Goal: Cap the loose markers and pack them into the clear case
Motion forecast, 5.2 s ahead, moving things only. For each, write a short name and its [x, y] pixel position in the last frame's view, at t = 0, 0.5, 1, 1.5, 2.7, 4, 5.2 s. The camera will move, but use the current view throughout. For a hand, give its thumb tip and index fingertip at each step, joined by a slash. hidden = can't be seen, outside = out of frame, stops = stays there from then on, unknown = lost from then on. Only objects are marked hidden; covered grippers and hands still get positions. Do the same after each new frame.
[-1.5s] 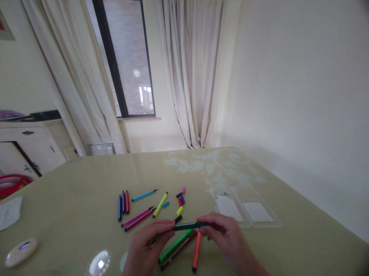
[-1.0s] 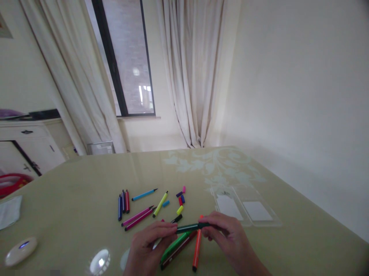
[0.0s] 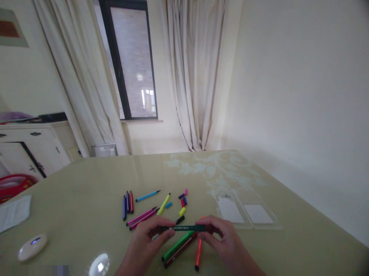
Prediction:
dark green marker: [184, 228] [188, 230] [190, 232] [188, 230] [174, 234] [177, 229] [177, 229]
light blue marker: [148, 195] [148, 195] [148, 195] [148, 195] [148, 195] [149, 208] [183, 221]
light blue cap: [169, 205] [169, 205] [169, 205] [169, 205] [169, 205] [175, 206] [206, 221]
left hand: [175, 229]/[175, 226] [175, 237]/[174, 227] [177, 242]/[176, 234] [180, 237]/[179, 233] [140, 210]/[143, 209] [140, 210]/[143, 213] [170, 224]/[171, 222]
right hand: [197, 232]/[196, 227] [205, 235]/[202, 226] [207, 240]/[202, 232] [206, 234]/[201, 231] [190, 217]/[185, 214] [177, 208]/[175, 209] [204, 226]/[201, 217]

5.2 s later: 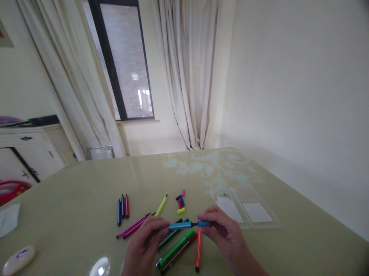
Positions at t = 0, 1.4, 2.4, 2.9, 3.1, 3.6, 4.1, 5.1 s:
light blue marker: [179, 225] [184, 235] [185, 241] [181, 236] [181, 238] [176, 238] [180, 233] [180, 233]
light blue cap: [204, 224] [202, 234] [206, 241] [201, 229] [198, 230] [188, 226] hidden hidden
magenta marker: [133, 226] [133, 226] [133, 226] [133, 226] [133, 226] [140, 226] [138, 223] [180, 223]
magenta cap: [161, 227] [161, 227] [161, 227] [161, 227] [161, 227] [161, 227] [160, 228] [211, 216]
left hand: [166, 229]/[168, 226] [173, 241]/[175, 238] [174, 249]/[176, 240] [150, 217]/[151, 212] [138, 216]/[141, 215] [145, 219]/[144, 223] [151, 213]/[150, 217] [175, 232]/[173, 227]
right hand: [202, 229]/[199, 220] [201, 237]/[199, 231] [204, 249]/[203, 237] [198, 230]/[196, 228] [196, 230]/[194, 229] [193, 225]/[185, 224] [162, 225]/[163, 225] [213, 218]/[208, 209]

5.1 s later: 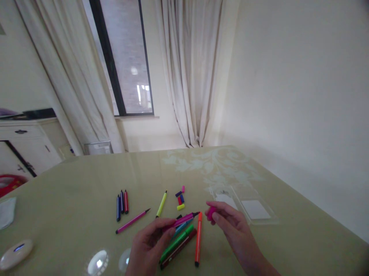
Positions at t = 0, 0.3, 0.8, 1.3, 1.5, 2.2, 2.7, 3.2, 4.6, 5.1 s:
magenta marker: [183, 220] [185, 222] [184, 222] [186, 228] [188, 229] [189, 233] [190, 235] [181, 244] [184, 255] [184, 255]
magenta cap: [211, 213] [210, 217] [212, 216] [205, 224] [204, 225] [204, 229] [206, 222] [193, 231] [199, 237] [199, 237]
yellow marker: [161, 205] [161, 205] [161, 205] [161, 205] [161, 205] [161, 205] [161, 205] [161, 205] [172, 209] [180, 219]
yellow cap: [180, 207] [180, 207] [180, 207] [180, 207] [180, 207] [180, 207] [180, 207] [180, 207] [191, 213] [204, 215]
left hand: [175, 228]/[173, 223] [174, 231]/[173, 224] [175, 231]/[174, 225] [178, 235]/[179, 229] [178, 235]/[180, 228] [180, 238]/[180, 232] [182, 238]/[182, 232] [185, 241]/[187, 226] [166, 217]/[167, 211] [170, 225]/[172, 218]
right hand: [213, 215]/[208, 205] [212, 218]/[207, 209] [212, 218]/[214, 215] [205, 228]/[204, 222] [203, 230]/[203, 223] [204, 232]/[203, 229] [201, 226]/[202, 225] [192, 232]/[189, 234] [191, 214]/[190, 213] [205, 216]/[203, 213]

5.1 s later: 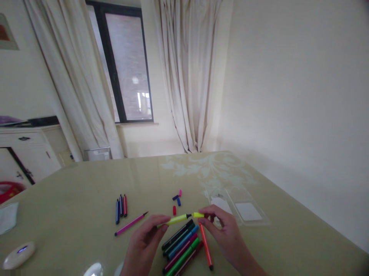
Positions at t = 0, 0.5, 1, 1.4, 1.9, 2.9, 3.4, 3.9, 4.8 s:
yellow marker: [176, 220] [181, 225] [181, 230] [182, 230] [174, 223] [166, 234] stops
yellow cap: [198, 215] [196, 223] [197, 227] [198, 229] [187, 220] [184, 223] stops
blue marker: [118, 212] [118, 212] [118, 212] [118, 212] [118, 212] [118, 208] [116, 204] [177, 219] [180, 224]
blue cap: [179, 202] [179, 202] [179, 202] [179, 202] [179, 202] [183, 200] [199, 216] [203, 210] [199, 219]
left hand: [166, 226]/[169, 220] [170, 232]/[172, 227] [172, 237]/[174, 232] [173, 238]/[175, 235] [169, 229]/[173, 228] [120, 212]/[120, 209] [112, 214]/[115, 208] [168, 229]/[170, 223] [170, 231]/[175, 226]
right hand: [199, 217]/[198, 214] [196, 224]/[195, 221] [197, 228]/[196, 226] [197, 231]/[196, 229] [194, 229]/[191, 219] [185, 204]/[181, 200] [199, 218]/[198, 210] [203, 213]/[201, 209] [199, 221]/[197, 216]

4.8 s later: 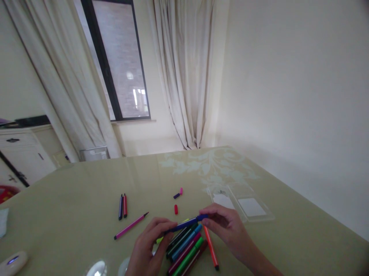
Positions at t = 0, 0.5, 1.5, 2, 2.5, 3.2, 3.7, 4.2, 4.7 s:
blue marker: [183, 225] [187, 227] [173, 224] [164, 216] stops
blue cap: [202, 218] [205, 219] [188, 217] [180, 217] stops
dark purple marker: [121, 207] [121, 207] [121, 207] [120, 201] [118, 209] [179, 219] [185, 226] [186, 230] [189, 233]
dark purple cap: [176, 196] [176, 196] [176, 196] [179, 198] [181, 200] [209, 211] [207, 219] [205, 226] [205, 229]
left hand: [172, 232]/[177, 226] [177, 236]/[179, 228] [165, 224]/[170, 221] [125, 210]/[131, 204] [112, 217]/[114, 219] [172, 228]/[174, 221] [176, 235]/[177, 228] [177, 238]/[180, 230] [179, 239]/[180, 233]
right hand: [202, 220]/[200, 214] [203, 221]/[200, 220] [188, 212]/[183, 206] [178, 196]/[177, 198] [182, 199]/[181, 198] [209, 215]/[207, 211] [207, 222]/[205, 218] [203, 228]/[201, 223] [203, 231]/[201, 228]

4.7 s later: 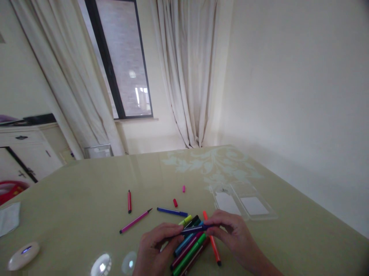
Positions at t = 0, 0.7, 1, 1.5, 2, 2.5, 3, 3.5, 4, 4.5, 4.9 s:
blue marker: [169, 212] [169, 212] [169, 212] [177, 224] [172, 230] [172, 230] [172, 230] [172, 230] [172, 230] hidden hidden
dark purple marker: [193, 229] [183, 225] [176, 222] [179, 226] [176, 231] [176, 231] [176, 231] [176, 231] [176, 231] hidden hidden
dark purple cap: [208, 226] [197, 223] [188, 219] [188, 217] stops
red marker: [130, 202] [130, 202] [130, 202] [130, 202] [131, 199] [128, 205] [177, 213] [181, 218] [186, 220] [187, 224] [186, 224]
red cap: [175, 203] [175, 203] [175, 203] [177, 197] [207, 213] [205, 211] [206, 209] [204, 213] [202, 217] [202, 219] [202, 220]
left hand: [182, 235]/[184, 229] [176, 225]/[180, 221] [171, 221]/[175, 219] [173, 225]/[177, 226] [131, 206]/[133, 202] [120, 211]/[122, 208] [168, 219]/[167, 209] [171, 221]/[172, 216] [175, 224]/[177, 220] [180, 228]/[181, 222] [178, 227]/[180, 223]
right hand: [206, 228]/[204, 225] [198, 232]/[195, 220] [189, 213]/[181, 207] [181, 200]/[176, 200] [207, 216]/[201, 214] [203, 214]/[200, 208] [203, 210]/[201, 208] [201, 213]/[200, 212] [199, 218]/[197, 216] [199, 220]/[197, 219] [197, 221]/[197, 221]

